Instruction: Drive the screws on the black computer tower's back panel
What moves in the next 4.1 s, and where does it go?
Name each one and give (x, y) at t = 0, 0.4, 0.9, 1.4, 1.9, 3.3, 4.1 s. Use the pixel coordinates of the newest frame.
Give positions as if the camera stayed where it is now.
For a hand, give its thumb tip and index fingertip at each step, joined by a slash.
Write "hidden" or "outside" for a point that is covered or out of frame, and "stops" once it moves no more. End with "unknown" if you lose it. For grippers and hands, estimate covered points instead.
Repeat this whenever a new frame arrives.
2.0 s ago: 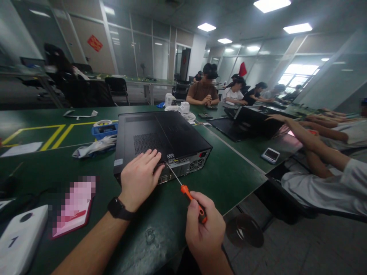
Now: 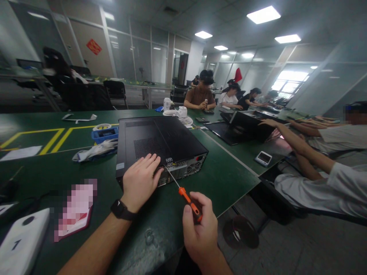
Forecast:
right hand: (190, 204)/(190, 195) (190, 204)/(190, 195) (190, 203)/(191, 195) (191, 205)/(189, 197) (194, 211)/(194, 203) (188, 206)/(188, 202) (190, 201)/(189, 196)

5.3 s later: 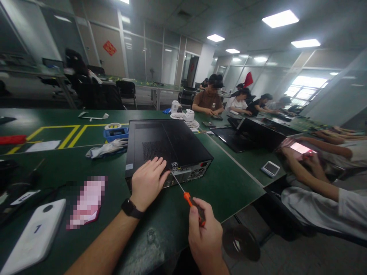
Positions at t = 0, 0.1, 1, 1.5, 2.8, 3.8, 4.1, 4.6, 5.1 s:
orange and black screwdriver: (187, 196) (187, 197) (187, 197) (186, 198) (187, 196) (187, 197) (186, 197) (188, 195) (191, 190)
right hand: (194, 207)/(193, 201) (192, 208)/(194, 203) (195, 208)/(193, 211) (192, 209)/(192, 209) (194, 207)/(193, 206) (195, 206)/(194, 207) (194, 207)/(194, 205) (196, 204)/(195, 200) (200, 192)/(196, 195)

